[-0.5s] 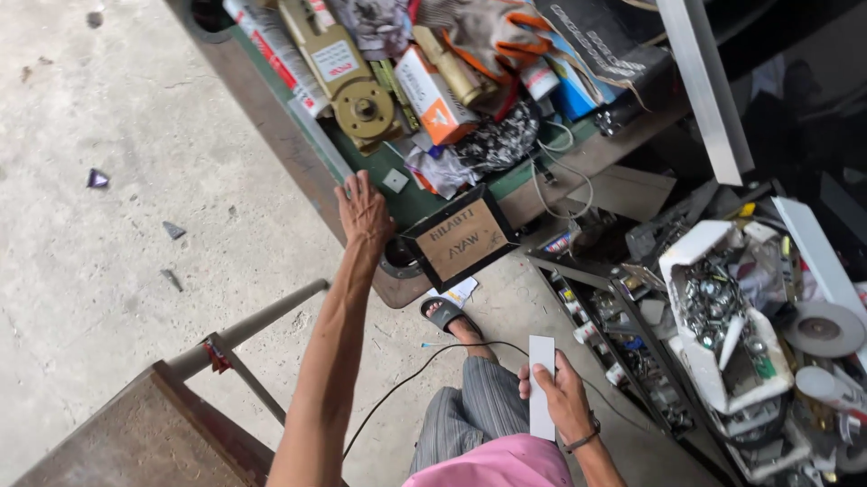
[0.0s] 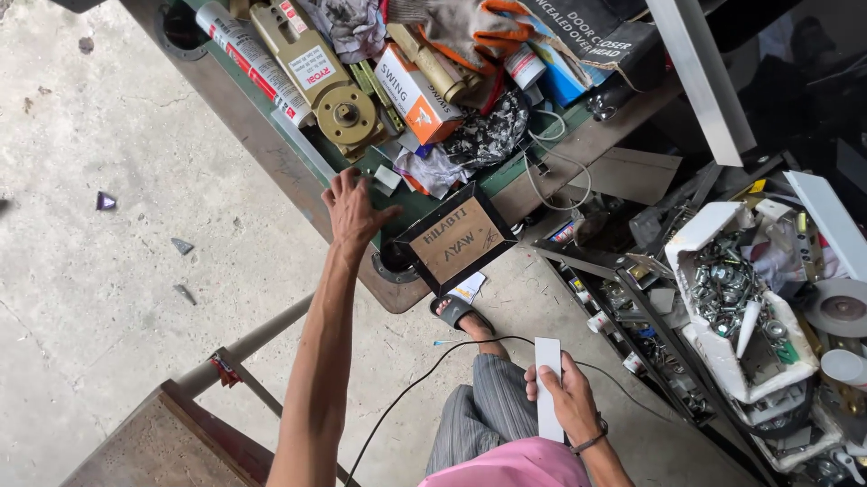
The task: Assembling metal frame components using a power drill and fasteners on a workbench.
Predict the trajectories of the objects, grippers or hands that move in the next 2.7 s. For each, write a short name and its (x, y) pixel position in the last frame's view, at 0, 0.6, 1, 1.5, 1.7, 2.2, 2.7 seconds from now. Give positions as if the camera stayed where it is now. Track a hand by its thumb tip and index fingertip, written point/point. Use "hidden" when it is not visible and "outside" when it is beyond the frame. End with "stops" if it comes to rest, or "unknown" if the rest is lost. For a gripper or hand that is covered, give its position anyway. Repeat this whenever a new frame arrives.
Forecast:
long light-gray flat strip: (549, 388) (538, 389) (517, 366) outside outside outside outside
short light-gray rectangular piece: hidden (385, 189) (356, 414) outside outside outside outside
left hand: (402, 210)/(371, 176) (380, 194)/(373, 195) (351, 428)/(339, 415) outside outside outside outside
right hand: (541, 367)/(538, 372) (526, 368)/(525, 372) (500, 358)/(495, 346) outside outside outside outside

